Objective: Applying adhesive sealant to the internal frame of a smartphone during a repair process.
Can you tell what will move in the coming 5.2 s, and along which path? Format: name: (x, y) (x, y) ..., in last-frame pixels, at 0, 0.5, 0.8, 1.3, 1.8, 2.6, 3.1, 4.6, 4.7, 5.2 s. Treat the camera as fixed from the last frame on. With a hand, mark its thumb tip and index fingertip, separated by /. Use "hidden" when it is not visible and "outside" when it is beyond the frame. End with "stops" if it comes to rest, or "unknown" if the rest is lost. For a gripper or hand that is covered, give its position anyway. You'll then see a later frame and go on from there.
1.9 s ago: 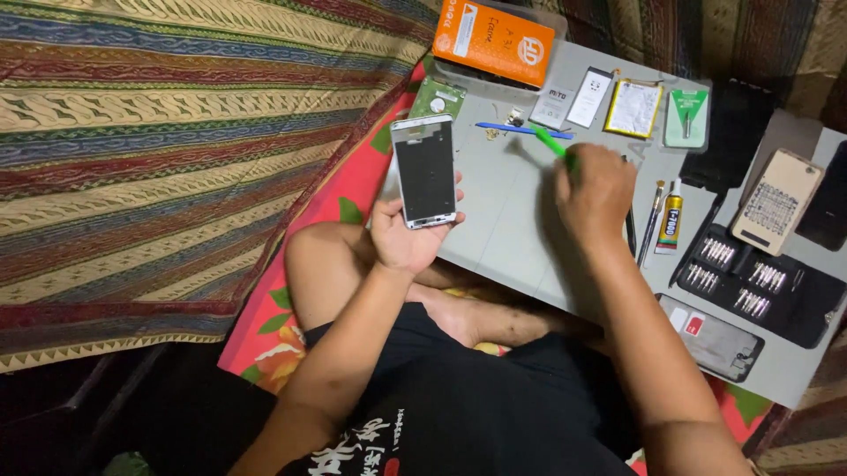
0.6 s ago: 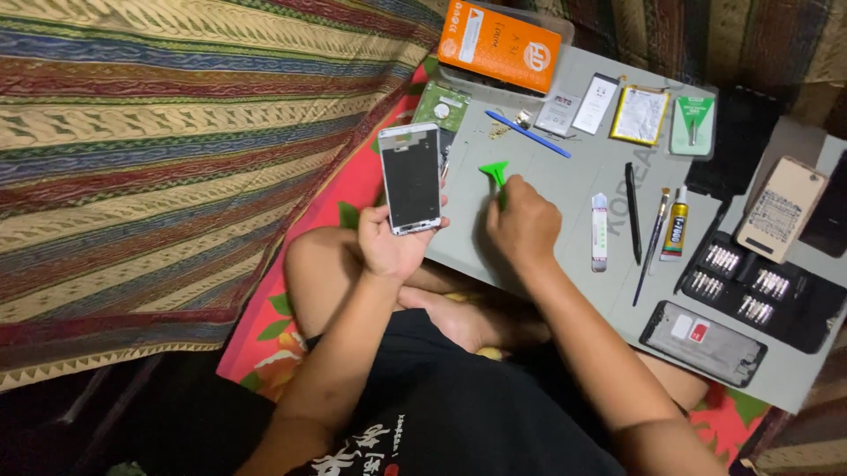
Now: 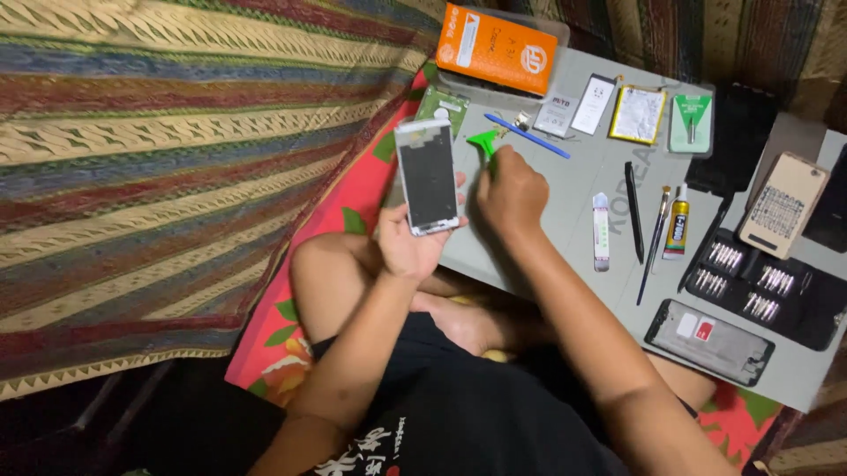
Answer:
smartphone frame with screen: (429, 177) (513, 202) (504, 198) (502, 206) (500, 204) (516, 209) stops
green plastic pry tool: (487, 149) (569, 203) (575, 194) (578, 201) (573, 199) (580, 208) stops
flat metal opening blade: (601, 231) (601, 231) (601, 231) (601, 231) (601, 231) (622, 218) (610, 224) (610, 217) stops
left hand: (403, 203)/(436, 170) (510, 240)/(490, 179) (506, 232)/(482, 177) (483, 229)/(460, 197) (485, 252)/(474, 203) (525, 247)/(497, 186) (520, 247)/(505, 201) (522, 244)/(506, 203) stops
right hand: (487, 170)/(497, 168) (565, 233)/(560, 214) (559, 228)/(564, 202) (559, 231)/(568, 213) (571, 225)/(573, 216) (603, 226)/(611, 220) (608, 237)/(607, 228) stops

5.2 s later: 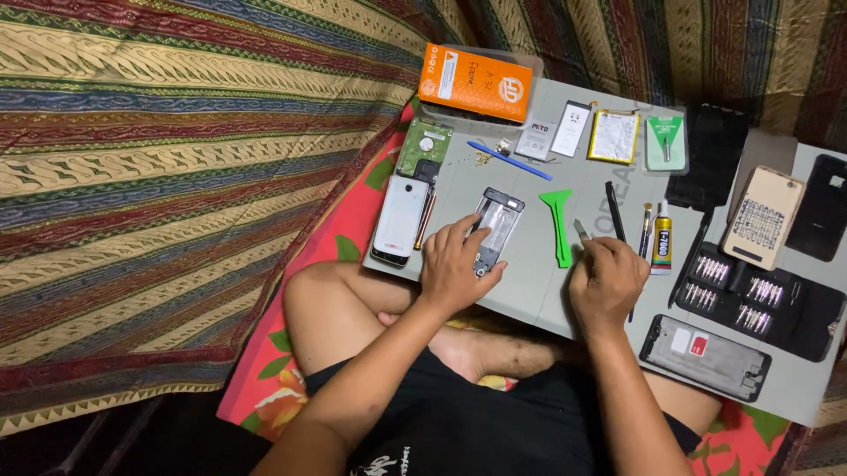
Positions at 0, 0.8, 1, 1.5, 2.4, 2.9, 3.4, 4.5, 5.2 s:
green plastic pry tool: (560, 226) (560, 226) (560, 226) (556, 228) (556, 227) (561, 223) (611, 215) hidden (639, 202)
flat metal opening blade: (582, 234) (583, 230) (584, 230) (598, 240) stops
silver battery with yellow edges: (614, 136) (614, 136) (614, 136) (614, 136) (614, 136) (614, 136) (614, 136) (619, 129) (665, 132)
right hand: (591, 248)/(582, 247) (576, 241)/(577, 239) (567, 241)/(582, 237) (563, 247)/(577, 253) (567, 247)/(577, 247) (570, 245)/(578, 252) (608, 237)/(617, 242) (587, 143)/(608, 132) (677, 152)/(678, 145)

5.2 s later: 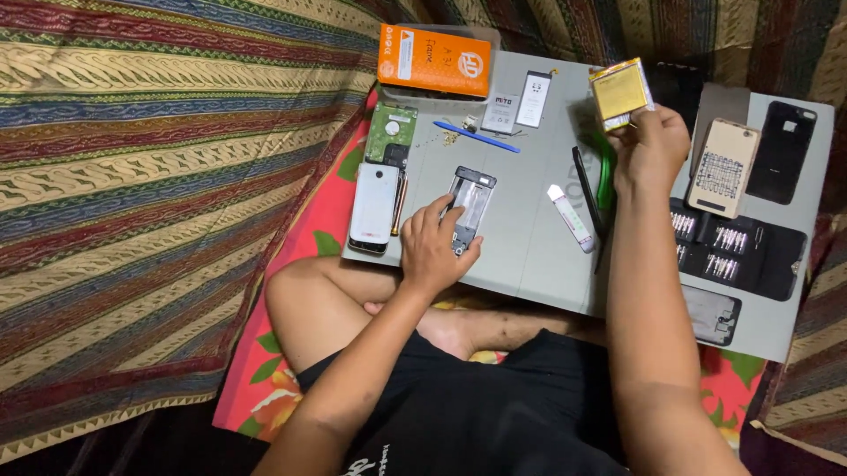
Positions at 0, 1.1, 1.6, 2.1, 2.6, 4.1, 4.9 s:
silver battery with yellow edges: (622, 95) (571, 96) (572, 104) stops
gold battery: (619, 93) (574, 98) (578, 109) (502, 167) (507, 165) (472, 198) (475, 198)
right hand: (643, 116)/(644, 108) (567, 114)/(594, 103) (574, 115)/(575, 109) (503, 177)/(492, 176) (509, 175)/(499, 176) (474, 208)/(488, 189) (468, 212)/(489, 190)

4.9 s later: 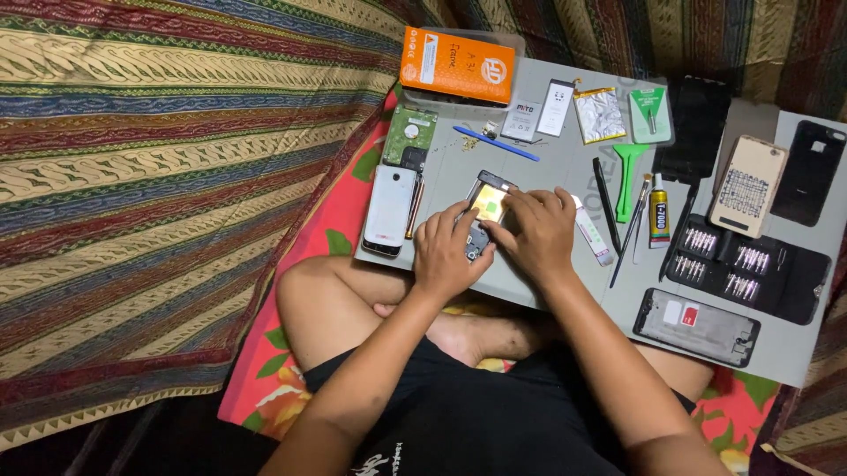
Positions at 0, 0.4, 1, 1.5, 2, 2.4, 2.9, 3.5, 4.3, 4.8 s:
gold battery: (490, 204) (489, 204) (489, 204) (490, 205) (491, 208) (504, 211) stops
right hand: (482, 217)/(505, 197) (479, 219)/(502, 193) (481, 222)/(500, 198) (483, 223)/(502, 200) (480, 230)/(500, 197) (493, 232)/(519, 197) stops

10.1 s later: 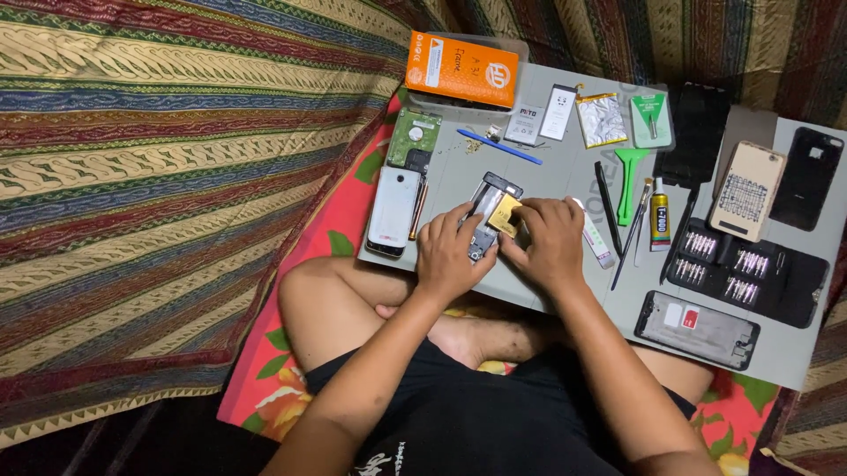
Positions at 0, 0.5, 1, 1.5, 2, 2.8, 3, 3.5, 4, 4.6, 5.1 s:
gold battery: (504, 214) (508, 214) (518, 206) (576, 135) (595, 110) (594, 108) (595, 107) (595, 108) (605, 107) (617, 107) (617, 107)
right hand: (498, 232)/(515, 211) (499, 232)/(518, 212) (507, 221)/(526, 209) (568, 149)/(585, 144) (607, 129)/(610, 104) (600, 136)/(614, 103) (600, 137)/(614, 97) (602, 138)/(608, 100) (554, 139)/(558, 104) (538, 134)/(541, 105) (531, 122)/(533, 98)

